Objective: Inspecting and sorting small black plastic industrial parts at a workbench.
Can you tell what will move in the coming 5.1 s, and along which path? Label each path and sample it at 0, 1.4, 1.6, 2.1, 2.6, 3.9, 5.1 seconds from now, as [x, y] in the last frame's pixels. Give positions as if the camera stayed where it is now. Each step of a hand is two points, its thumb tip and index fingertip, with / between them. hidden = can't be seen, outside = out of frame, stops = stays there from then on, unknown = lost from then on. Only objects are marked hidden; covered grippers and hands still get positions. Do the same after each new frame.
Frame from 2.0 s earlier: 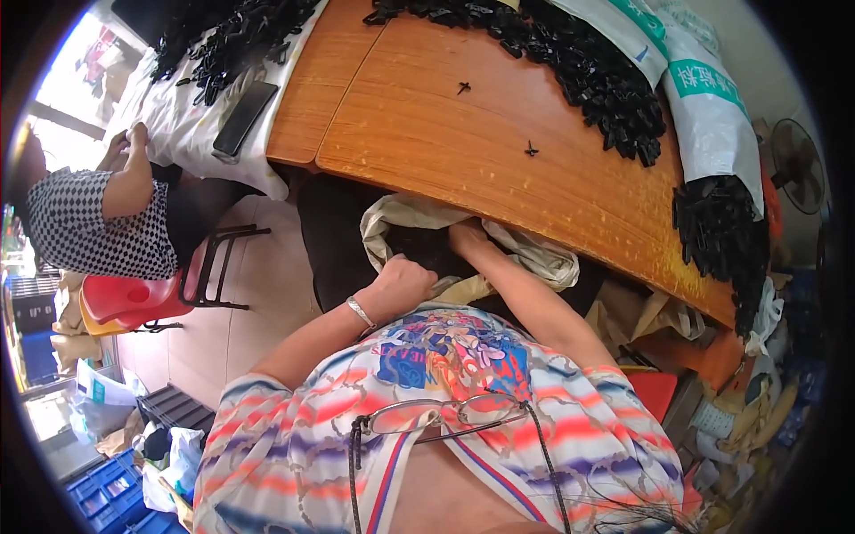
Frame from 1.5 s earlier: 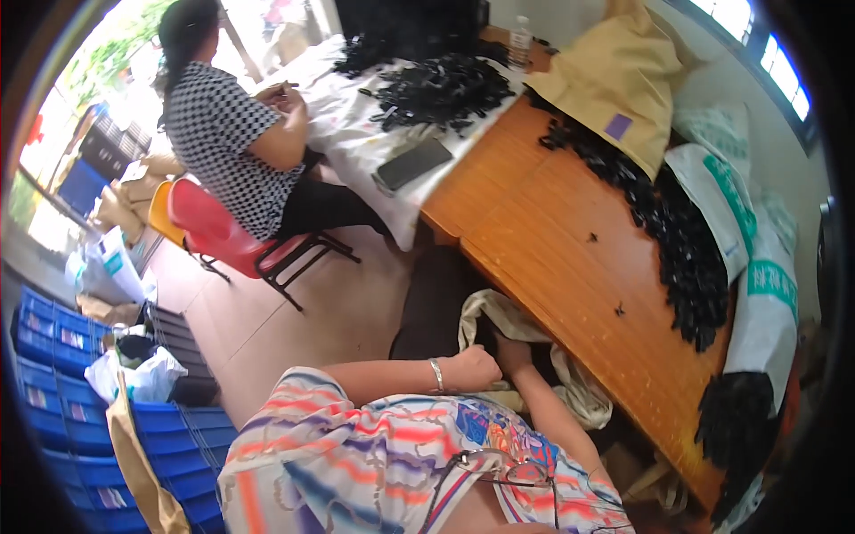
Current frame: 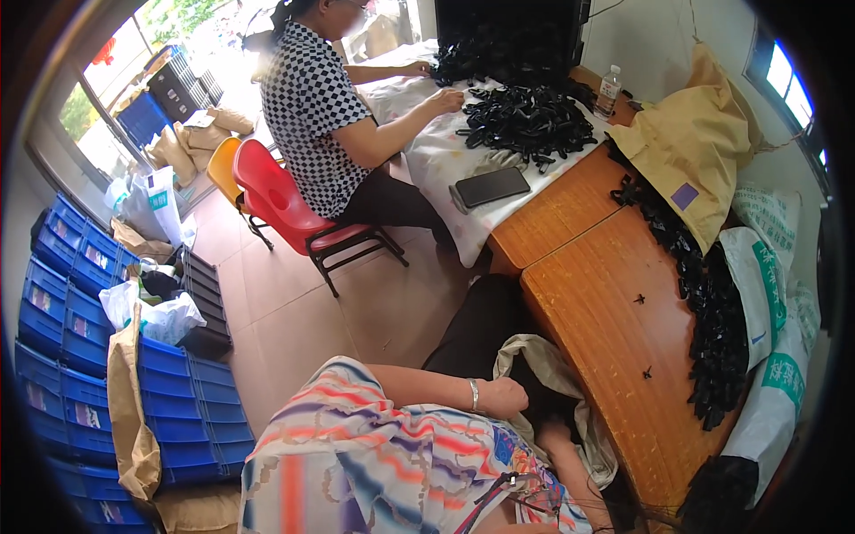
beige cloth sack: [548, 398] [550, 398] [550, 398] [550, 405] [541, 404] [567, 410] [567, 410]
black plastic housing: hidden hidden hidden hidden hidden [637, 291] [619, 315]
black plastic insert: hidden hidden hidden hidden hidden [688, 375] [622, 357]
left hand: [508, 418]/[508, 407] [506, 390]/[509, 388] [501, 390]/[504, 388] [507, 394]/[512, 391] [505, 398]/[508, 395] [625, 292]/[643, 277] [614, 320]/[620, 315]
right hand: [537, 430]/[538, 421] [540, 440]/[541, 440] [539, 438]/[540, 438] [536, 441]/[536, 441] [532, 440]/[533, 439] [688, 381]/[691, 370] [618, 363]/[629, 356]

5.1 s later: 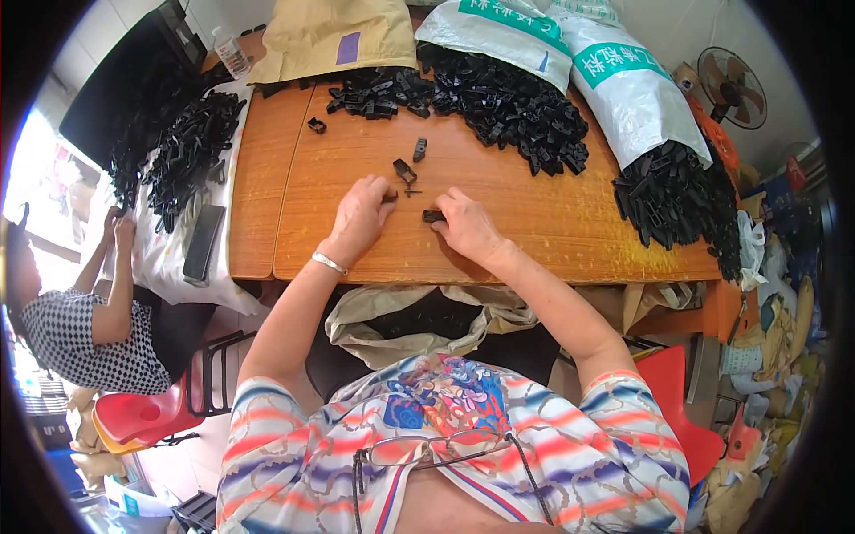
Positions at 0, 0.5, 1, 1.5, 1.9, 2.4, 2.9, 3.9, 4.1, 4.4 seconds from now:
black plastic housing: [389, 196] [386, 217] [386, 217] [396, 246] hidden hidden hidden hidden hidden hidden
black plastic insert: [433, 216] [413, 214] [397, 216] [406, 245] hidden hidden hidden hidden hidden hidden
black plastic housing: [405, 171] [405, 171] [405, 171] [405, 171] [406, 176] [416, 206] [408, 206] [425, 208] stops
black plastic insert: hidden hidden hidden hidden hidden [492, 129] [453, 186] [450, 191] [442, 198] [438, 202]
left hand: [390, 204]/[388, 196] [386, 226]/[383, 206] [390, 227]/[386, 214] [388, 229]/[384, 223] [403, 179]/[406, 161] [417, 216]/[413, 198] [406, 216]/[401, 197] [415, 212]/[422, 194] [412, 205]/[417, 191] [414, 212]/[413, 194]
right hand: [436, 224]/[437, 209] [416, 223]/[418, 208] [398, 225]/[400, 212] [409, 256]/[414, 242] [442, 299]/[440, 284] [496, 132]/[490, 129] [456, 192]/[463, 181] [454, 200]/[460, 189] [446, 207]/[453, 197] [438, 209]/[443, 196]

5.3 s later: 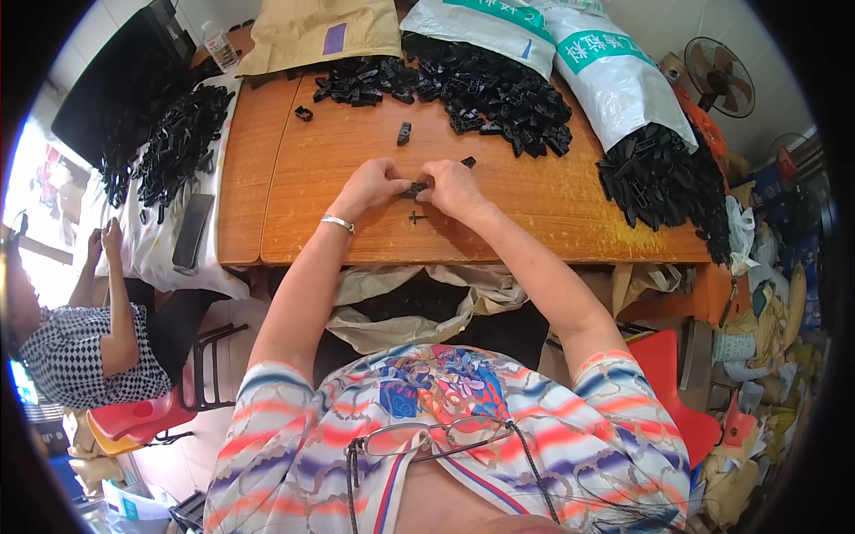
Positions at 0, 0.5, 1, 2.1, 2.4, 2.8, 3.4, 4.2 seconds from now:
black plastic insert: [418, 190] [419, 203] stops
black plastic housing: [403, 133] [403, 133] [409, 131] [406, 169] [403, 170] [410, 176] [415, 200] [415, 200]
black plastic insert: [468, 163] [468, 163] [463, 169] [420, 166] [417, 168] [418, 176] [421, 200] [421, 200]
black plastic housing: [303, 113] [303, 113] [303, 113] [303, 113] [303, 113] [303, 113] [302, 112] [383, 150]
black plastic insert: hidden hidden hidden hidden hidden hidden [458, 127] [397, 144]
left hand: [405, 185]/[396, 184] [407, 198]/[397, 194] [413, 140]/[400, 140] [405, 183]/[400, 168] [406, 184]/[401, 171] [408, 171]/[397, 175] [303, 123]/[311, 109] [379, 161]/[376, 144]
right hand: [418, 194]/[424, 179] [431, 189]/[437, 184] [465, 177]/[467, 164] [421, 174]/[421, 163] [420, 177]/[420, 166] [417, 186]/[422, 172] [466, 128]/[454, 124] [402, 153]/[399, 141]

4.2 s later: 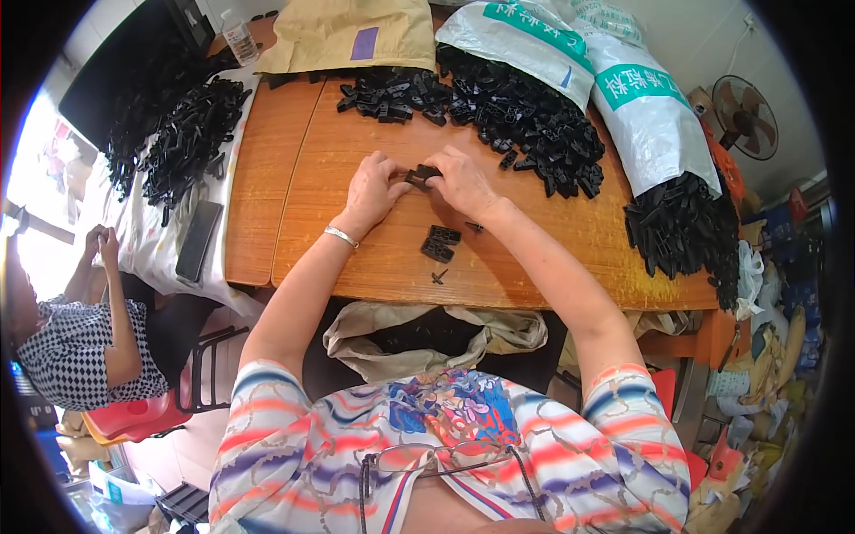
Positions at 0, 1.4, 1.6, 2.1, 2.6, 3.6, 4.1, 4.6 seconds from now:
black plastic housing: [413, 178] [434, 224] stops
black plastic insert: [429, 172] [441, 225] stops
black plastic housing: hidden hidden [431, 125] [414, 143] [433, 165] [423, 174] [434, 213] [434, 213]
black plastic insert: hidden [500, 154] [499, 164] [491, 182] [490, 190] [431, 171] [440, 213] [440, 213]
black plastic housing: hidden hidden hidden hidden hidden hidden [395, 118] [417, 142]
black plastic insert: hidden hidden hidden hidden hidden hidden [503, 147] [471, 154]
left hand: [405, 184]/[402, 165] [431, 123]/[434, 115] [428, 135]/[430, 126] [412, 148]/[407, 138] [424, 174]/[428, 164] [420, 167]/[409, 168] [393, 130]/[395, 120] [419, 150]/[409, 141]
right hand: [430, 179]/[428, 166] [493, 163]/[504, 155] [496, 173]/[500, 161] [487, 189]/[495, 172] [499, 184]/[490, 172] [428, 176]/[430, 167] [511, 147]/[504, 144] [481, 165]/[483, 157]

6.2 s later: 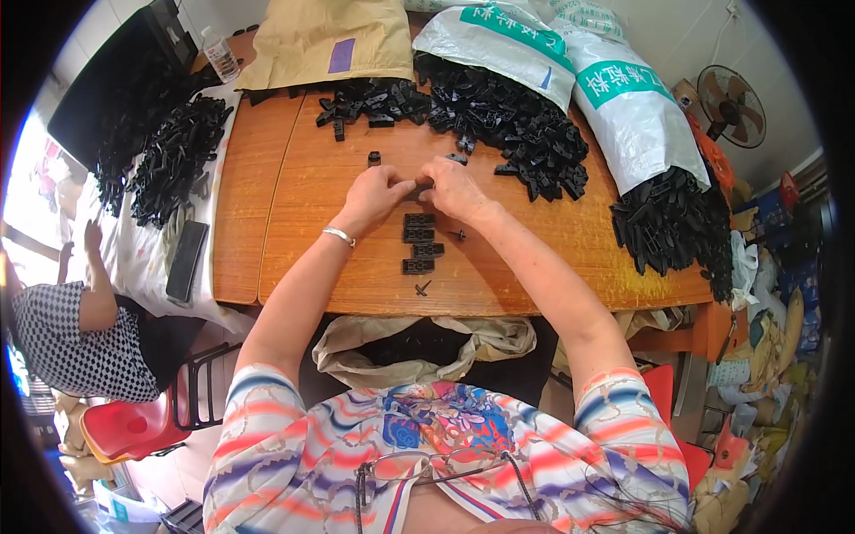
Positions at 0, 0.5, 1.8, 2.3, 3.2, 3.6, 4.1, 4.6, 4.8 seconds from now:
black plastic housing: [414, 191] [423, 215] stops
black plastic insert: [423, 187] [430, 215] stops
black plastic housing: [374, 159] [373, 157] [407, 178] [409, 180] [418, 210] stops
black plastic insert: [457, 159] [453, 159] [435, 179] [417, 177] [425, 208] stops
black plastic housing: [339, 129] [339, 129] [339, 129] [339, 129] [339, 129] [339, 129] [336, 125] [401, 173] [394, 177]
black plastic insert: hidden hidden hidden hidden [463, 145] [462, 152] [450, 172] [422, 176] [409, 170]
left hand: [410, 186]/[401, 186] [375, 157]/[359, 158] [398, 188]/[392, 175] [401, 183]/[396, 180] [436, 131]/[430, 113] [412, 149]/[404, 139] [346, 132]/[339, 123] [389, 177]/[387, 169] [392, 185]/[386, 168]
right hand: [424, 195]/[423, 180] [459, 166]/[460, 153] [442, 185]/[439, 174] [416, 185]/[412, 173] [462, 145]/[476, 147] [462, 160]/[472, 148] [449, 180]/[453, 168] [425, 182]/[422, 167] [413, 174]/[409, 161]

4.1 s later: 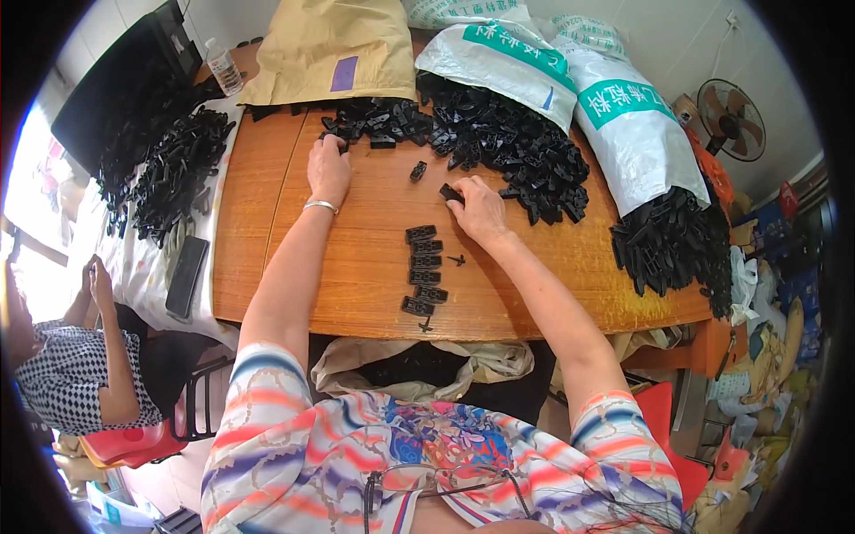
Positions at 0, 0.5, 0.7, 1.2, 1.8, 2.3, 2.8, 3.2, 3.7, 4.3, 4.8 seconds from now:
black plastic housing: [415, 306] [415, 306] [415, 306] [415, 306] [418, 331] hidden hidden hidden hidden hidden hidden
black plastic insert: [422, 308] [422, 308] [422, 308] [422, 308] [425, 334] hidden hidden hidden hidden hidden hidden
black plastic housing: [429, 294] [429, 294] [429, 294] [429, 294] [433, 319] hidden hidden hidden hidden hidden hidden
black plastic insert: [436, 295] [436, 295] [436, 295] [436, 295] [439, 320] hidden hidden hidden hidden hidden hidden
black plastic housing: [422, 278] [422, 278] [422, 278] [422, 278] [426, 302] hidden hidden hidden hidden hidden hidden
black plastic insert: [429, 278] [429, 278] [429, 278] [429, 278] [432, 302] hidden hidden hidden hidden hidden hidden
black plastic housing: [423, 263] [423, 263] [423, 263] [423, 263] [427, 285] hidden hidden hidden hidden hidden hidden
black plastic insert: [430, 262] [430, 262] [430, 262] [430, 262] [433, 284] hidden hidden hidden hidden hidden hidden
black plastic housing: [423, 248] [423, 248] [423, 248] [423, 248] [427, 273] hidden hidden hidden hidden hidden hidden
black plastic insert: [430, 247] [430, 247] [430, 247] [430, 247] [433, 270] hidden hidden hidden hidden hidden hidden
black plastic housing: [418, 234] [418, 234] [418, 234] [418, 234] [422, 252] hidden hidden hidden hidden hidden hidden
black plastic insert: [425, 232] [425, 232] [425, 232] [425, 232] [429, 250] hidden hidden hidden hidden hidden hidden
black plastic insert: [418, 171] [418, 171] [418, 171] [418, 171] [418, 171] [418, 171] [418, 171] [415, 176] [434, 211] [461, 261] [459, 268]
black plastic housing: [338, 144] [402, 195] [395, 199] [399, 203] [417, 238] hidden hidden hidden hidden hidden hidden
black plastic insert: [452, 194] [423, 198] [411, 192] [407, 199] [424, 237] hidden hidden hidden hidden hidden hidden
handful of black plastic housings: hidden hidden hidden hidden [375, 127] [375, 127] [375, 127] [381, 124] [369, 181] [363, 192] [363, 192]
black plastic housing: hidden hidden hidden hidden hidden hidden hidden hidden hidden [409, 224] [405, 272]
left hand: [348, 151]/[341, 141] [391, 198]/[388, 190] [394, 207]/[388, 189] [395, 200]/[388, 198] [408, 235]/[404, 231] [404, 350]/[398, 347] [366, 163]/[358, 128] [417, 143]/[416, 111] [384, 205]/[393, 173] [402, 224]/[403, 219] [413, 286]/[404, 249]
right hand: [451, 202]/[454, 190] [427, 204]/[424, 189] [415, 196]/[410, 183] [407, 204]/[402, 192] [427, 232]/[423, 227] [419, 362]/[412, 348] [422, 197]/[424, 177] [406, 185]/[414, 171] [445, 230]/[433, 216] [464, 266]/[468, 251] [460, 271]/[468, 259]

